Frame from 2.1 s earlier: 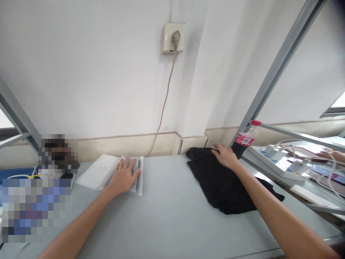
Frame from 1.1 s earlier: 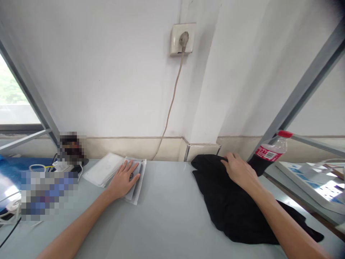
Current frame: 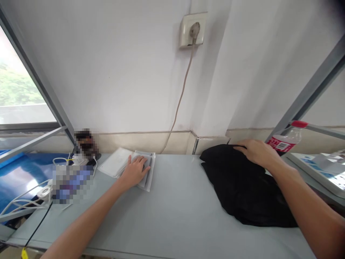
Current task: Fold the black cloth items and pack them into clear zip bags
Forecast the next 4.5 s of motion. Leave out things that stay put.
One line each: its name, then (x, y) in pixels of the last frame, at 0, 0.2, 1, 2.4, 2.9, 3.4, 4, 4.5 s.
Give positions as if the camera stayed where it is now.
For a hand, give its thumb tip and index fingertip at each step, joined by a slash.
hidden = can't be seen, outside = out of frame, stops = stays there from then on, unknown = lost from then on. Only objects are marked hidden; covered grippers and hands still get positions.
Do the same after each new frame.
black cloth item: (243, 183) (241, 181) (237, 180) (188, 184) (193, 189) (192, 197) (184, 190) (188, 197)
left hand: (149, 165)/(149, 160) (149, 165)/(149, 160) (166, 171)/(163, 151) (166, 203)/(170, 192) (174, 210)/(180, 203) (181, 187)/(183, 199) (179, 199)/(187, 181) (177, 199)/(185, 182)
right hand: (236, 145)/(232, 145) (235, 142)/(235, 143) (214, 145)/(219, 147) (242, 219)/(217, 200) (209, 182)/(210, 188) (197, 179)/(189, 163) (190, 181)/(187, 163) (188, 180)/(186, 164)

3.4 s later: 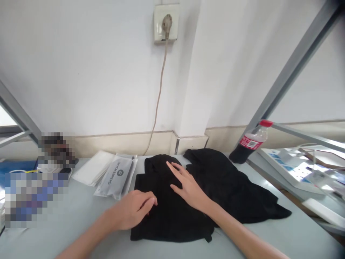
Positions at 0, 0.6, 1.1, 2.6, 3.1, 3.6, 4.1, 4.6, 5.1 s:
black cloth item: (168, 201) (161, 193) (164, 201) (164, 211) (159, 199) (160, 212) (160, 202) (159, 198) (159, 197)
left hand: (153, 196)/(157, 207) (154, 206)/(162, 186) (152, 206)/(161, 187) (153, 172)/(152, 164) (146, 165)/(149, 161) (148, 218)/(148, 211) (152, 242)/(156, 215) (156, 233)/(156, 209) (156, 231)/(156, 208)
right hand: (174, 182)/(167, 167) (168, 184)/(166, 166) (166, 184)/(165, 167) (170, 168)/(171, 164) (172, 164)/(175, 162) (171, 200)/(170, 189) (170, 211)/(163, 190) (165, 195)/(162, 188) (165, 189)/(164, 188)

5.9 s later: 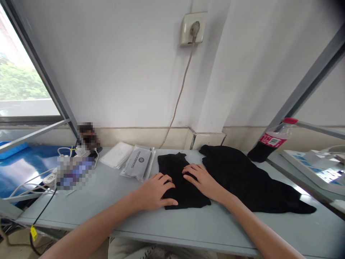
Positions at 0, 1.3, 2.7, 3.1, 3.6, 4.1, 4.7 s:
black cloth item: (180, 181) (179, 181) (180, 181) (180, 182) (179, 181) (183, 178) (190, 177)
left hand: (179, 206)/(176, 189) (179, 205)/(176, 189) (179, 204)/(176, 189) (178, 204)/(177, 189) (179, 204)/(176, 189) (179, 201)/(179, 185) (179, 202)/(181, 184)
right hand: (185, 175)/(182, 175) (185, 176)/(182, 175) (185, 176)/(182, 174) (185, 176)/(182, 174) (185, 176)/(183, 175) (187, 173)/(188, 173) (194, 168)/(199, 174)

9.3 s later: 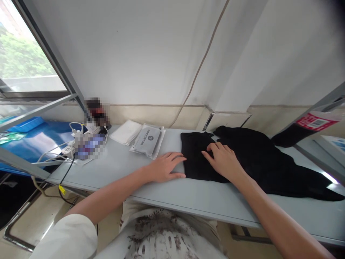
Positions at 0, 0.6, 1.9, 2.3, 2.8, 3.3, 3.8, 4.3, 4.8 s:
right hand: (204, 151)/(208, 152) (204, 151)/(208, 151) (204, 150)/(207, 152) (204, 150)/(207, 152) (204, 150)/(207, 151) (204, 150)/(207, 152) (203, 150)/(208, 152) (198, 153)/(198, 151) (194, 158)/(192, 155)

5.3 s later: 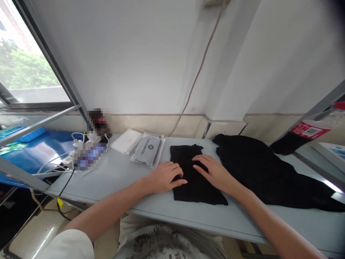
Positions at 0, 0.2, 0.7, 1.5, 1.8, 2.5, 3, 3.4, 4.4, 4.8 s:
black cloth item: (193, 176) (192, 175) (190, 179) (190, 184) (190, 188) (187, 186) (184, 189) (183, 188) (185, 165) (187, 168)
left hand: (188, 183)/(182, 179) (186, 182)/(186, 177) (185, 180)/(184, 176) (185, 179)/(184, 177) (185, 179)/(185, 176) (184, 182)/(185, 172) (183, 169)/(185, 164) (178, 160)/(175, 155) (178, 192)/(181, 172) (176, 161)/(178, 163)
right hand: (195, 165)/(192, 162) (194, 167)/(190, 162) (195, 166)/(190, 163) (195, 164)/(191, 162) (196, 162)/(193, 154) (197, 165)/(187, 153) (191, 161)/(190, 153) (192, 162)/(195, 161) (195, 190)/(191, 173) (199, 162)/(198, 167)

